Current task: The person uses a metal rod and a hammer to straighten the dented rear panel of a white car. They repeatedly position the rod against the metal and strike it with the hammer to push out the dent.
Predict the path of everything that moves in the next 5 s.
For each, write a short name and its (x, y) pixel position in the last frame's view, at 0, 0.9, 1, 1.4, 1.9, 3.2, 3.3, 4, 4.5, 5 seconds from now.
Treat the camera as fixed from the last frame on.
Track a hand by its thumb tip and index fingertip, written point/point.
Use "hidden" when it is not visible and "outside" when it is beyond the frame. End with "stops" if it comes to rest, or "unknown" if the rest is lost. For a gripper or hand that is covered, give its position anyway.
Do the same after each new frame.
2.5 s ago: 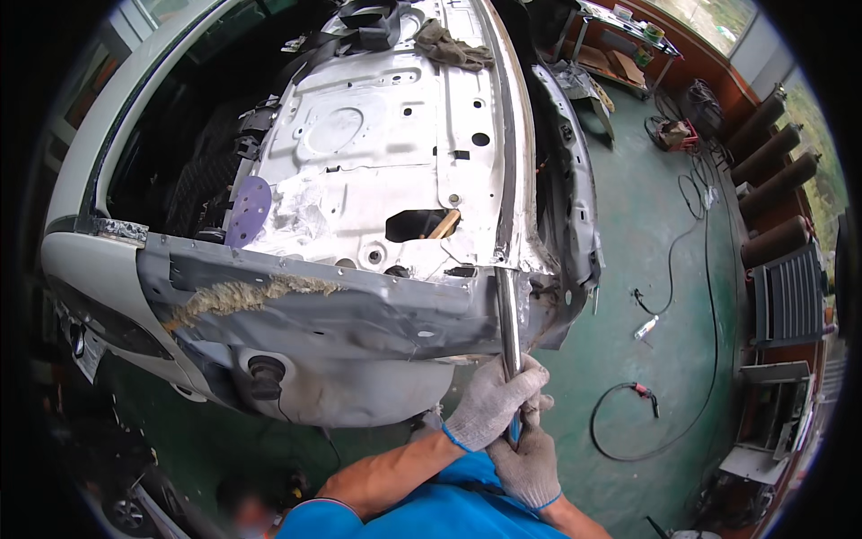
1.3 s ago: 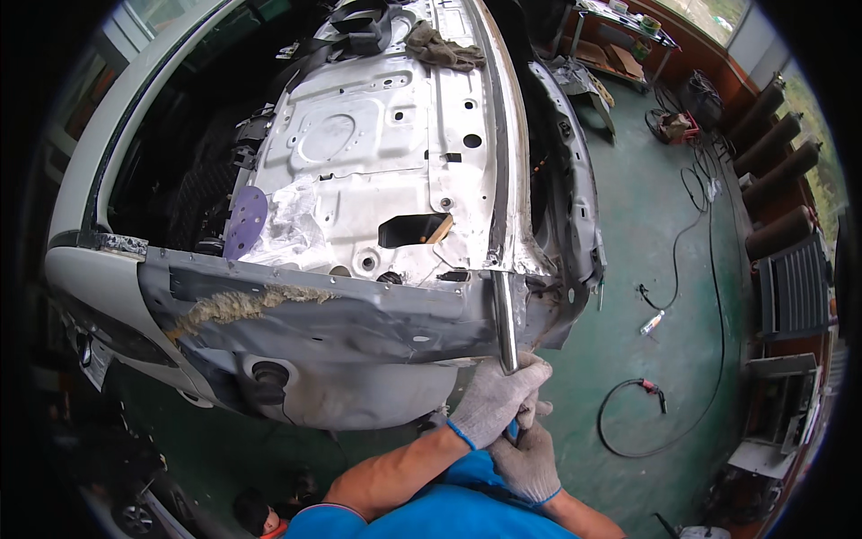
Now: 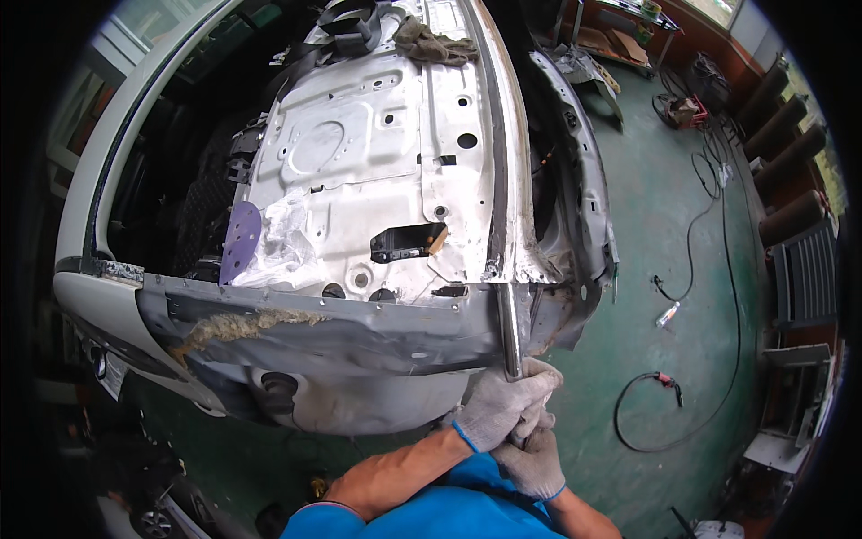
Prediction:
steel pry rod with blue marking: (512, 356) (504, 360) (507, 360) (503, 359) (504, 359) (521, 351) (524, 350) (528, 349) (521, 352) (517, 354)
left hand: (551, 377)/(556, 382) (545, 379)/(547, 384) (545, 382)/(548, 386) (545, 378)/(548, 385) (542, 373)/(542, 379) (559, 357)/(566, 357) (560, 353)/(568, 352) (566, 359)/(571, 360) (561, 368)/(572, 368) (558, 369)/(574, 373)
right hand: (487, 445)/(495, 441) (470, 455)/(477, 456) (469, 456)/(475, 459) (472, 453)/(478, 456) (476, 443)/(483, 444) (514, 441)/(520, 439) (524, 434)/(530, 420) (526, 430)/(527, 425) (511, 440)/(516, 438) (501, 441)/(504, 443)

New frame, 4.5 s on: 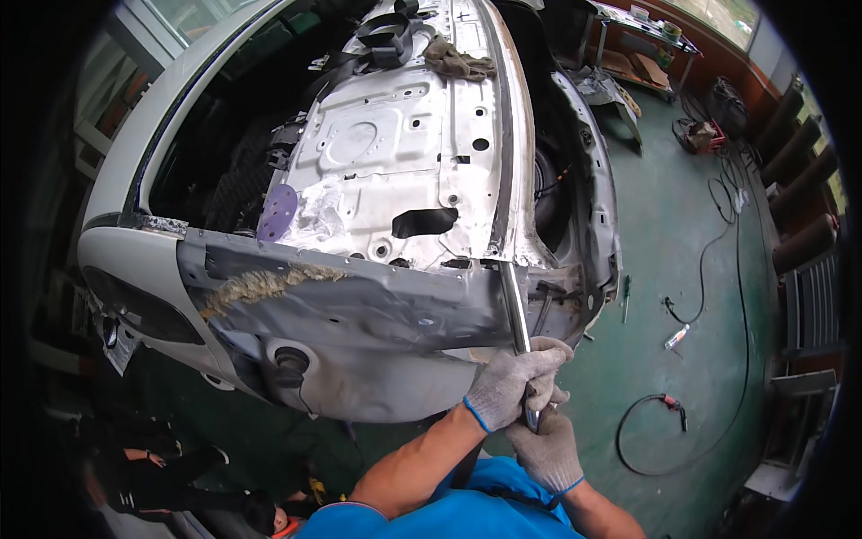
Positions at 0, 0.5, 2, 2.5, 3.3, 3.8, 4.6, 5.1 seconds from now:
left hand: (556, 353)/(566, 355) (552, 350)/(567, 357) (554, 350)/(557, 355) (553, 350)/(557, 356) (550, 343)/(552, 349) (548, 345)/(547, 350) (551, 346)/(560, 354) (557, 344)/(565, 351)

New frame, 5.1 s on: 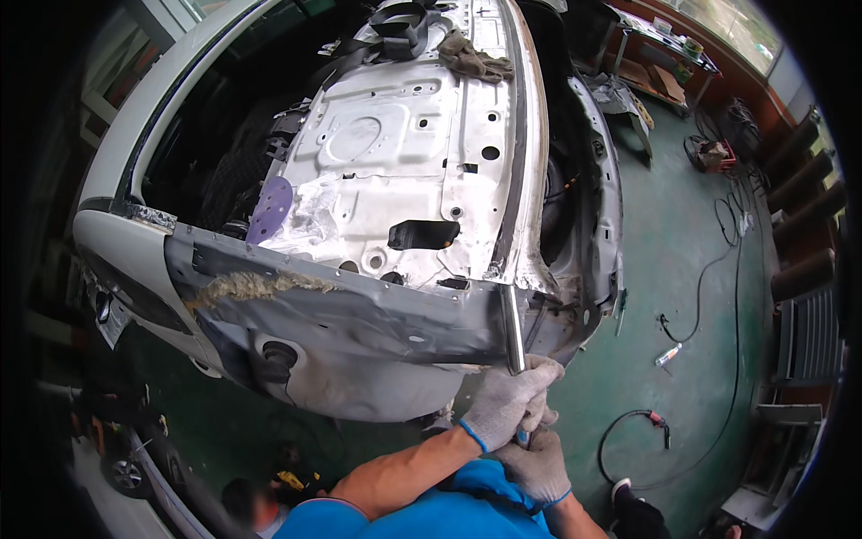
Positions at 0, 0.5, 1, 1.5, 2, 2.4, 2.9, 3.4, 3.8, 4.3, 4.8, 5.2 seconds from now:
steel pry rod with blue marking: (516, 354) (512, 357) (519, 359) (523, 356) (518, 352) (504, 356) (502, 354) (504, 355) (507, 355) (503, 355) (498, 362) (497, 363)
left hand: (549, 368)/(557, 375) (549, 383)/(554, 380) (555, 383)/(563, 388) (559, 372)/(565, 377) (556, 376)/(560, 381) (540, 385)/(540, 392) (534, 379)/(533, 388) (534, 380)/(534, 384) (539, 372)/(540, 379) (533, 373)/(532, 378) (531, 394)/(532, 397) (529, 399)/(527, 403)
right hand: (492, 444)/(499, 449) (485, 438)/(495, 439) (498, 444)/(505, 454) (511, 433)/(517, 440) (499, 442)/(503, 443) (467, 448)/(467, 444) (462, 434)/(472, 438) (460, 436)/(468, 443) (468, 431)/(477, 433) (465, 433)/(472, 432) (459, 449)/(466, 452) (456, 457)/(465, 459)

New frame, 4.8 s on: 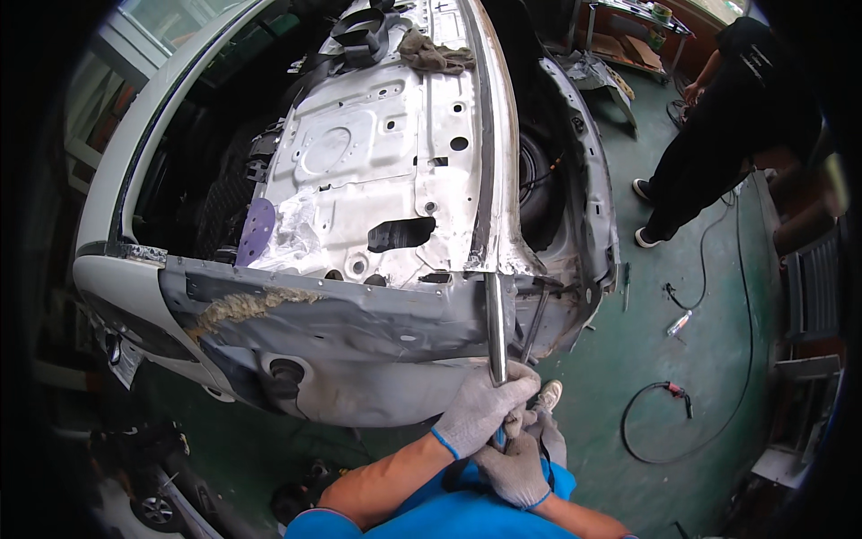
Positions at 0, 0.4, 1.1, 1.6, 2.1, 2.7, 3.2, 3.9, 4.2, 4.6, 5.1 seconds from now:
left hand: (533, 380)/(535, 383) (532, 385)/(531, 390) (533, 377)/(529, 382) (530, 378)/(531, 390) (528, 374)/(527, 385) (539, 371)/(537, 379) (539, 364)/(538, 370) (539, 362)/(537, 367) (530, 374)/(530, 377) (531, 389)/(531, 375) (542, 399)/(544, 404)
right hand: (468, 444)/(476, 446) (466, 452)/(477, 453) (464, 444)/(473, 441) (467, 448)/(476, 440) (469, 444)/(478, 434) (480, 443)/(488, 435) (481, 430)/(490, 435) (483, 435)/(495, 415) (513, 455)/(502, 419) (526, 332)/(543, 330) (524, 328)/(525, 338)

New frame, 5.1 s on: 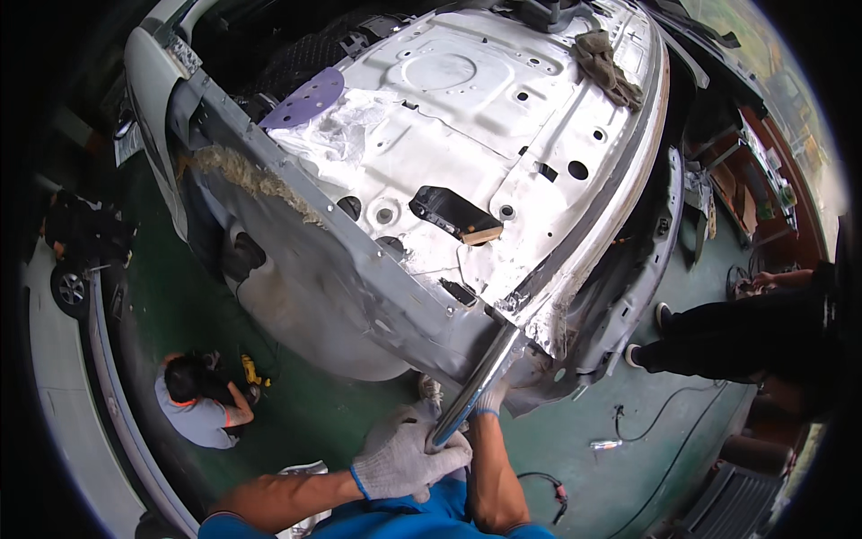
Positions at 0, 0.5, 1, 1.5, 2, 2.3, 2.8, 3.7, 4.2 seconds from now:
steel pry rod with blue marking: (471, 391) (473, 384) (459, 396) (469, 402) (474, 399) (475, 397) (475, 398) (461, 402) (413, 401)
steel-headed hammer: (519, 357) (662, 354) (632, 329) (611, 304) (649, 294) (606, 307) (588, 324) (586, 368) (593, 401)
left hand: (465, 457)/(462, 460) (468, 443)/(462, 449) (457, 473)/(461, 473) (463, 465)/(457, 473) (463, 461)/(457, 467) (463, 461)/(456, 463) (462, 461)/(457, 463) (450, 470)/(447, 472) (397, 482)/(390, 479)
right hand: (488, 362)/(482, 370) (640, 394)/(632, 362) (624, 370)/(610, 347) (598, 354)/(600, 330) (609, 350)/(611, 322) (585, 350)/(592, 322) (576, 356)/(581, 331) (565, 395)/(575, 367) (575, 425)/(584, 401)

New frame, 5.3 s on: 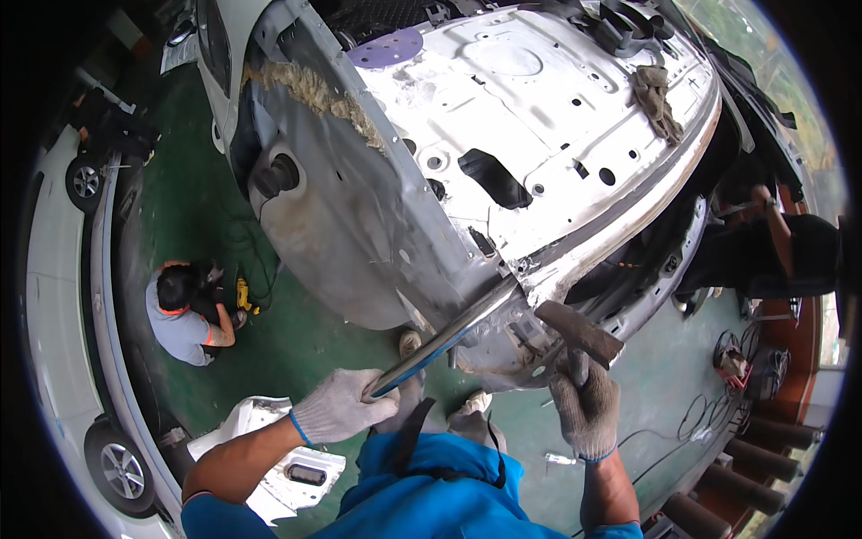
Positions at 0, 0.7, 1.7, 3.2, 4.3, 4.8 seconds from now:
steel-headed hammer: (578, 358) (573, 336) (584, 326) (566, 313) (578, 321) (570, 318)
left hand: (395, 405)/(386, 406) (386, 402)/(367, 405) (393, 403)/(382, 401) (369, 408)/(350, 409) (379, 422)/(370, 419) (380, 417)/(369, 416)
right hand: (557, 380)/(565, 369) (554, 355)/(564, 330) (560, 345)/(566, 321) (547, 340)/(565, 327) (552, 351)/(568, 341) (546, 340)/(565, 325)

